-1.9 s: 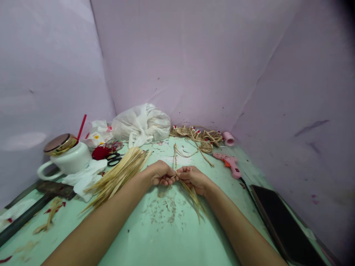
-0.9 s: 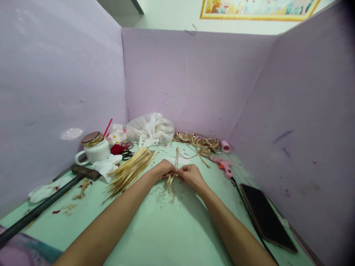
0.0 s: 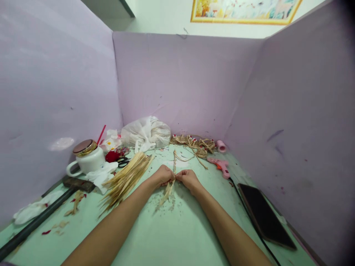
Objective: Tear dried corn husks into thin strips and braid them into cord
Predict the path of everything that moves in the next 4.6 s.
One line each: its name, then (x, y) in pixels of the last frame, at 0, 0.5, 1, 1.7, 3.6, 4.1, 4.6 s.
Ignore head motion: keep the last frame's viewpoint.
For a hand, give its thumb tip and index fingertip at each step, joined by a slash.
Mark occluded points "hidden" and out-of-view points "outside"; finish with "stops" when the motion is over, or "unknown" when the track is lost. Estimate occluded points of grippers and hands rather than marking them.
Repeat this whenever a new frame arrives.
braided corn husk cord: (174, 168) (175, 167) (176, 170) (176, 170) hidden (163, 192) (164, 170)
left hand: (174, 179)/(173, 180) (178, 186)/(179, 185) unknown
right hand: (177, 177)/(177, 179) (179, 178)/(178, 179) (178, 179)/(178, 179) (179, 178)/(178, 179) (148, 161)/(149, 163) (148, 161)/(148, 161) (151, 153)/(151, 152)

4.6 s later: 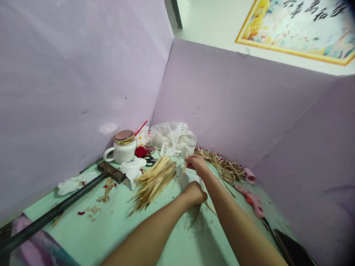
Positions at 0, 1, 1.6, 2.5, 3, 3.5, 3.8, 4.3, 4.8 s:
braided corn husk cord: (201, 185) (217, 189) stops
pale corn husk strip: (183, 171) (205, 208) (202, 211) (218, 226) (231, 222) (232, 224) (233, 226) (206, 219) (203, 219)
left hand: (206, 199)/(204, 196) (218, 199)/(214, 198) (217, 199)/(214, 199) (213, 207)/(215, 209) (213, 194)/(216, 199) (214, 200)/(214, 200) (214, 198)/(214, 199) (215, 199)/(214, 198) (216, 200)/(215, 199)
right hand: (188, 161)/(188, 160) (221, 200)/(216, 201) (216, 198)/(215, 201) (214, 200)/(214, 203) (218, 198)/(221, 204) (217, 200)/(216, 204) (219, 200)/(218, 201) (215, 197)/(220, 199) (217, 199)/(220, 201)

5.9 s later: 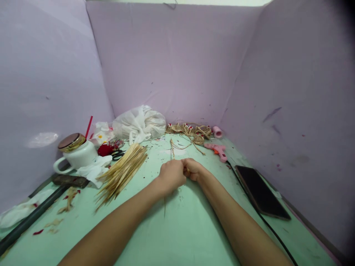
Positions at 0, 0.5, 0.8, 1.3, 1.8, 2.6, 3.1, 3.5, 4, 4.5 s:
pale corn husk strip: (165, 204) (164, 191) (163, 191) (161, 190) (160, 187) (182, 180) (188, 190) stops
left hand: (179, 171)/(179, 169) (174, 167)/(175, 169) (174, 168)/(173, 169) (172, 167)/(169, 167) (172, 168)/(171, 169) (178, 170)/(176, 172) (175, 167)/(175, 169) (177, 166)/(175, 169) (177, 169)/(174, 169) (175, 168)/(170, 169)
right hand: (178, 167)/(179, 165) (175, 167)/(174, 167) (178, 168)/(177, 169) (173, 167)/(176, 171) (175, 168)/(175, 169) (177, 168)/(179, 167) (178, 170)/(178, 169) (178, 168)/(178, 168) (180, 171)/(180, 173) (177, 162)/(177, 166)

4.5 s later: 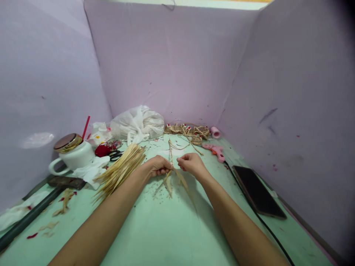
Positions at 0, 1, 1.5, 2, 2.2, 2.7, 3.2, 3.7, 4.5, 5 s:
pale corn husk strip: (187, 188) (181, 186) (186, 182) (178, 186) (175, 188) (166, 192) (172, 197) stops
long tan corn husk strip: hidden hidden hidden hidden hidden hidden hidden hidden (136, 169) (148, 184)
left hand: (173, 169)/(169, 170) (179, 173)/(176, 176) (173, 172)/(174, 173) (173, 171)/(171, 172) (171, 171)/(171, 172) (170, 171)/(171, 172) (163, 168)/(162, 169) (141, 155)/(141, 155) (152, 153)/(149, 152) (162, 164)/(161, 164)
right hand: (176, 163)/(176, 167) (177, 171)/(178, 169) (175, 172)/(174, 171) (177, 174)/(177, 176) (176, 175)/(175, 179) (172, 169)/(172, 170) (172, 171)/(173, 172) (172, 172)/(174, 173) stops

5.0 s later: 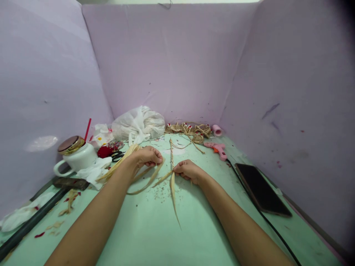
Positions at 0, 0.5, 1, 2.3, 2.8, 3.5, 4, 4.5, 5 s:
pale corn husk strip: (174, 198) (174, 198) (173, 197) (171, 192) (172, 190) (168, 190) (165, 192) (170, 189) (175, 187)
long tan corn husk strip: (149, 183) (154, 186) (152, 198) (193, 180) (199, 202) (188, 211) (203, 207) (207, 203) (208, 202)
left hand: (162, 163)/(161, 163) (169, 174)/(169, 173) (173, 172)/(170, 172) (174, 172)/(170, 170) (173, 172)/(169, 169) (171, 172)/(166, 170) (167, 174)/(167, 175) (177, 185)/(175, 182) (171, 173)/(172, 174)
right hand: (174, 171)/(177, 172) (174, 172)/(176, 172) (175, 171)/(175, 172) (176, 168)/(177, 172) (179, 172)/(180, 175) (177, 163)/(177, 165) (172, 172)/(173, 173) stops

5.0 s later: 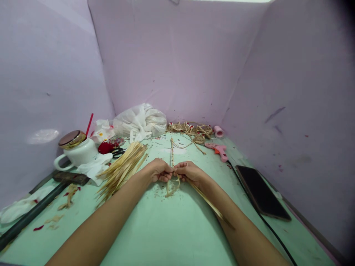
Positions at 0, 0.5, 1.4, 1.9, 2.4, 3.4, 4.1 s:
pale corn husk strip: (177, 185) (181, 187) (190, 190) (188, 191) (186, 187) hidden hidden
long tan corn husk strip: (210, 202) (202, 199) (168, 217) (170, 218) (170, 217) (157, 212) (156, 210)
right hand: (175, 172)/(175, 172) (177, 174)/(178, 178) (176, 169)/(175, 168) (176, 173)/(175, 173) (177, 175)/(177, 173) (174, 179)/(174, 182) (175, 177)/(177, 179)

